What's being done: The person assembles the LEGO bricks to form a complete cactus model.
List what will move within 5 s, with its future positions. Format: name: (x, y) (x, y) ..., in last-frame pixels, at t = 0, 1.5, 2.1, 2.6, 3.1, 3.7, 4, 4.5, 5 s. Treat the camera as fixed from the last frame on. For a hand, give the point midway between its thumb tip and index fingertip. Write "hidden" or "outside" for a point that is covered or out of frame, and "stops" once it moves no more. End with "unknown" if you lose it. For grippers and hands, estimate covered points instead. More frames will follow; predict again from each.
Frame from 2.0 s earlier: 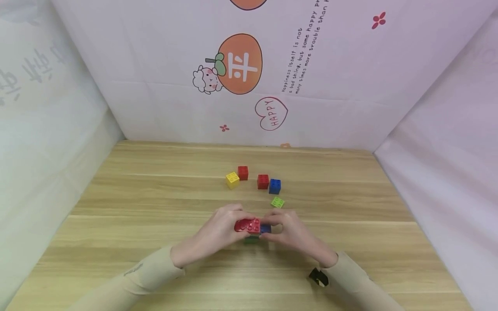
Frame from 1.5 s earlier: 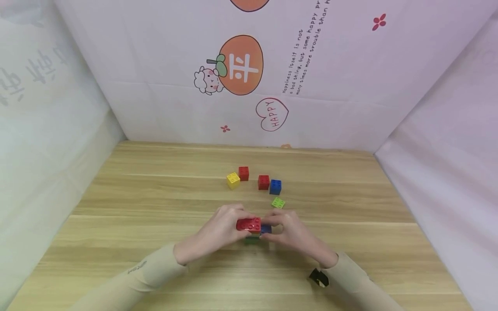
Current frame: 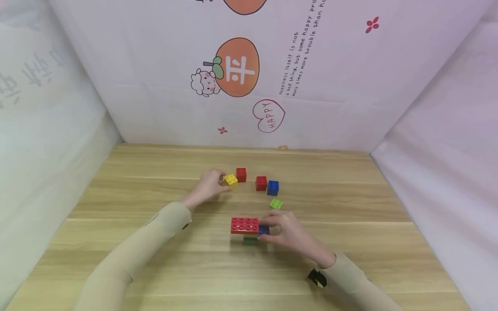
yellow 2x2 LEGO brick: (231, 181) (225, 188) (226, 209) (227, 217) (229, 219) stops
left hand: (237, 183) (232, 188) (232, 209) (233, 218) (235, 220) (235, 220) (236, 219) (239, 220) (240, 221)

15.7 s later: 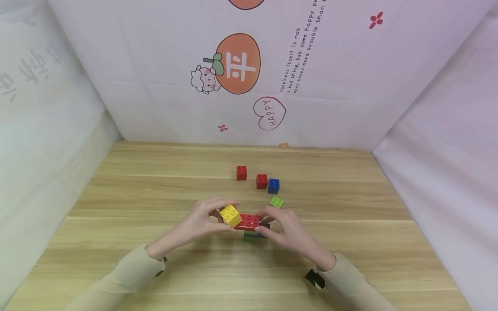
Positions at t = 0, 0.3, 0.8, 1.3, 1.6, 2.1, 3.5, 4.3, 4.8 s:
right hand: (261, 224) (261, 224) (262, 224) (262, 224) (261, 224) (261, 224) (281, 206) (285, 207) (287, 213)

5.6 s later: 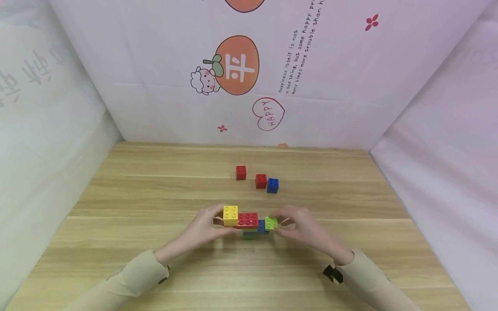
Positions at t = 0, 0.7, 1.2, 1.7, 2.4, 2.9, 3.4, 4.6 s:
blue 2x2 LEGO brick: (272, 186) (272, 186) (272, 186) (272, 186) (272, 186) (272, 185) (272, 186) (279, 200)
right hand: (278, 224) (277, 224) (276, 225) (276, 225) (285, 196) (284, 184) (283, 184) (288, 198)

